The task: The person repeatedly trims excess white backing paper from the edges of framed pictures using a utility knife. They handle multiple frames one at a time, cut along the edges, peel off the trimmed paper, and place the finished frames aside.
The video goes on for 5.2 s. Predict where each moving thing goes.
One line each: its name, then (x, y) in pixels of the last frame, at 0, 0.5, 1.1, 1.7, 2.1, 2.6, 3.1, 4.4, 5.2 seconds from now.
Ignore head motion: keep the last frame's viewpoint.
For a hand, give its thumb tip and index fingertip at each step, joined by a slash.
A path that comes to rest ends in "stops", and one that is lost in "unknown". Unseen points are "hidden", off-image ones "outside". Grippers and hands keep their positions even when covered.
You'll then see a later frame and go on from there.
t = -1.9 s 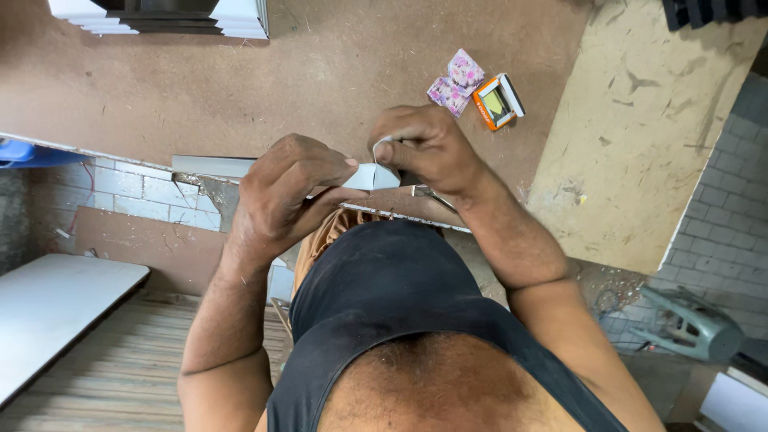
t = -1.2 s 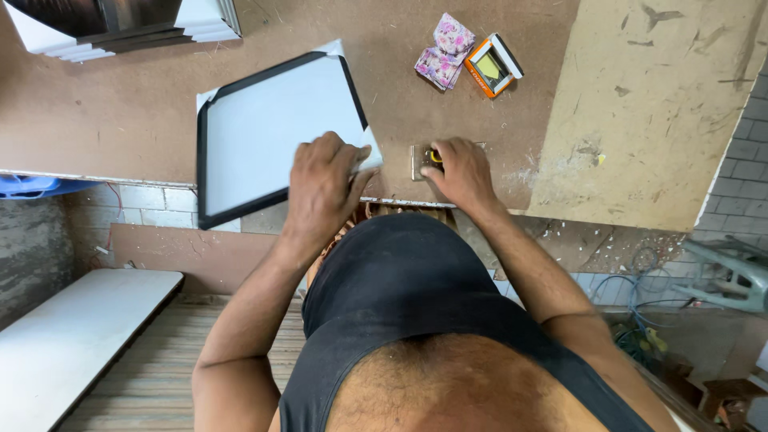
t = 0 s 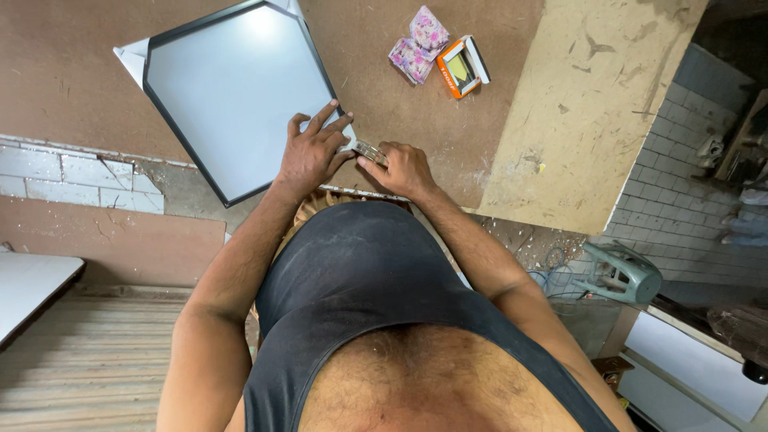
black-framed red boat picture: (240, 102) (251, 94) (300, 159) (236, 122) (232, 116) (262, 128) (220, 95) (243, 86) (268, 92)
metal staple gun with yellow trim: (376, 155) (409, 157) (409, 157) (409, 157) (409, 157) (409, 157) (409, 157) (373, 141) (429, 138)
white paper corner protector: (348, 138) (349, 143) (422, 134) hidden hidden hidden (364, 59) hidden outside
white paper corner protector: hidden hidden (443, 42) (342, 89) (320, 81) (350, 139) (342, 102) (352, 121) (380, 116)
left hand: (352, 156)/(343, 145) (228, 192)/(226, 198) (307, 151)/(292, 128) (332, 123)/(287, 45) (317, 107)/(280, 93) (343, 159)/(321, 124) (340, 132)/(329, 97) (357, 139)/(345, 130) (287, 182)/(274, 170)
right hand: (361, 161)/(382, 159) (415, 95)/(438, 83) (447, 62)/(450, 53) (372, 104)/(389, 87) (367, 106)/(375, 81) (344, 104)/(353, 133) (414, 100)/(420, 100) (363, 151)/(385, 150) (412, 123)/(421, 115)

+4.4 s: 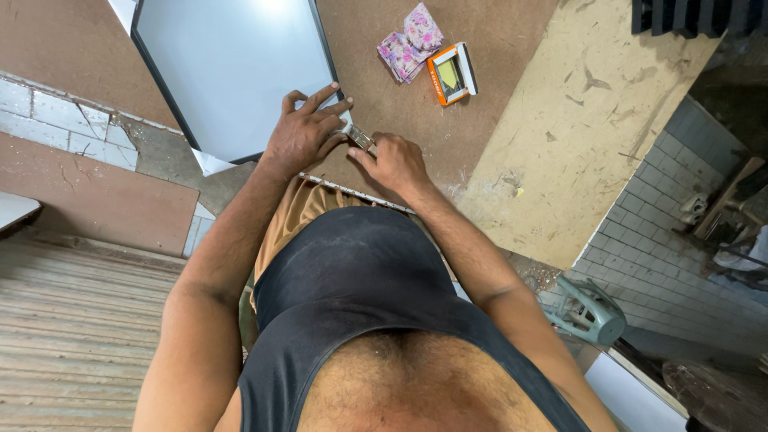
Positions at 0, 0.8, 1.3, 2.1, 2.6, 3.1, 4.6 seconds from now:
black-framed red boat picture: (234, 66) (256, 78) outside outside outside outside outside
metal staple gun with yellow trim: (365, 143) (421, 148) (485, 146) stops
white paper corner protector: hidden outside (323, 98) outside outside outside outside
white paper corner protector: (344, 120) (371, 120) outside outside outside hidden hidden
left hand: (347, 139)/(336, 128) (265, 174)/(253, 159) outside outside outside outside (175, 74)/(155, 46)
right hand: (352, 152)/(375, 154) (404, 132)/(415, 125) (331, 34)/(324, 7) outside outside outside (381, 60)/(401, 44)

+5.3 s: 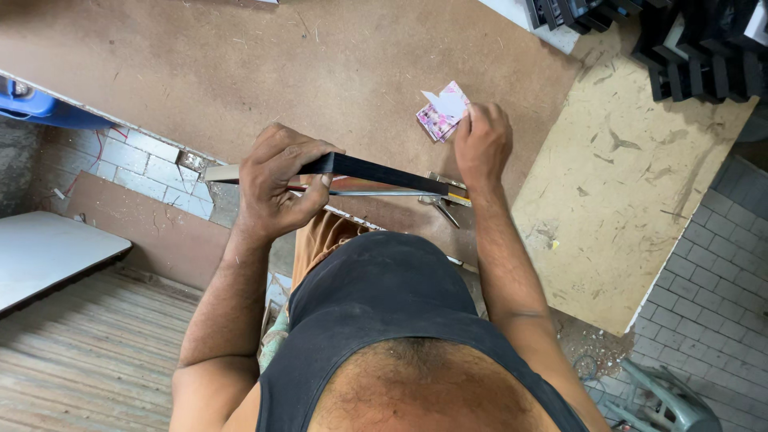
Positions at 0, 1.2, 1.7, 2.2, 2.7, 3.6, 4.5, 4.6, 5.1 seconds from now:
black-framed orange and red picture: (330, 180) (296, 164) (333, 176) (328, 160) (292, 141) (286, 149) (287, 154) (296, 171) (289, 171)
metal staple gun with yellow trim: (444, 198) (444, 198) (444, 198) (444, 198) (442, 193) (397, 192) (417, 196) stops
white paper corner protector: (446, 103) (368, 157) (380, 183) (362, 161) (377, 172) (380, 177) (385, 123) (375, 121) (395, 176)
left hand: (321, 172)/(333, 151) (356, 166)/(321, 141) (366, 196)/(351, 179) (350, 177)/(351, 149) (381, 183)/(372, 178) (380, 194)/(373, 186) (259, 225)/(257, 212) (266, 212)/(253, 194) (330, 174)/(314, 134)
right hand: (467, 115)/(469, 108) (393, 169)/(399, 152) (386, 181)/(388, 170) (410, 153)/(416, 163) (438, 210)/(454, 191) (387, 196)/(403, 197) (427, 130)/(439, 128) (433, 126)/(441, 123) (453, 102)/(460, 104)

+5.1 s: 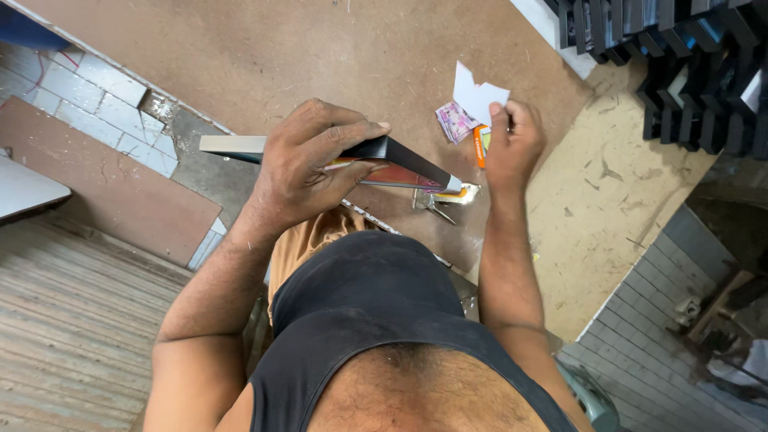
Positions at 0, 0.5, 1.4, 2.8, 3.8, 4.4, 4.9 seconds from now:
black-framed orange and red picture: (342, 162) (333, 155) (342, 162) (292, 100) (291, 104) (330, 136) (323, 130)
metal staple gun with yellow trim: (444, 198) (444, 198) hidden (409, 172) (440, 184) stops
white paper corner protector: (454, 184) hidden hidden hidden (357, 42) hidden hidden
white paper corner protector: (478, 96) (391, 155) (410, 189) (385, 153) (377, 163) (449, 146) hidden
white paper corner protector: hidden hidden hidden hidden (478, 90) (490, 77) (401, 137)
left hand: (381, 170)/(380, 128) (387, 173)/(372, 124) (396, 209)/(384, 183) (384, 171)/(378, 157) (251, 186)/(256, 185) (359, 151)/(359, 117) (395, 150)/(380, 102)
right hand: (492, 106)/(496, 108) (421, 166)/(436, 154) (410, 177)/(405, 175) (398, 180)/(415, 184) (439, 129)/(467, 117) (508, 96)/(507, 94) (423, 149)/(436, 137)

